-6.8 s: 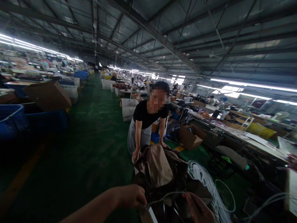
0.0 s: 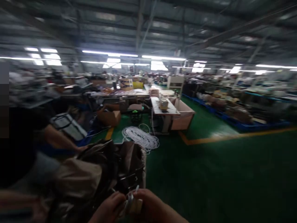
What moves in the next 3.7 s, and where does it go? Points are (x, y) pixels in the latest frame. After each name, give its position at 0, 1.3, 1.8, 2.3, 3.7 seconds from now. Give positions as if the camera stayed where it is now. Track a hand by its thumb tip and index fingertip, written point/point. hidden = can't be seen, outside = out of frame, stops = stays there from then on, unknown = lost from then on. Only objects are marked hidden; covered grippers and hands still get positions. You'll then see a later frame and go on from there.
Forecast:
white charger with cable: (133, 204) (133, 179) (144, 158) (147, 155) hidden
right hand: (134, 195)/(128, 196) (132, 171)/(130, 176) (139, 155)/(141, 158) (143, 154)/(144, 154) unknown

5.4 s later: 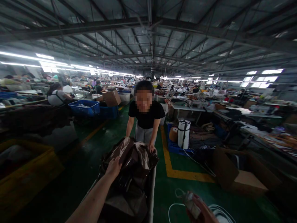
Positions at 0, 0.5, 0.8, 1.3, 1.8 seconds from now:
white charger with cable: hidden (192, 204) (184, 211) (184, 219) (169, 216)
left hand: (119, 164)/(119, 157) (114, 167)/(115, 164) (113, 171)/(114, 164) (110, 190)/(114, 180) (113, 209)/(121, 195)

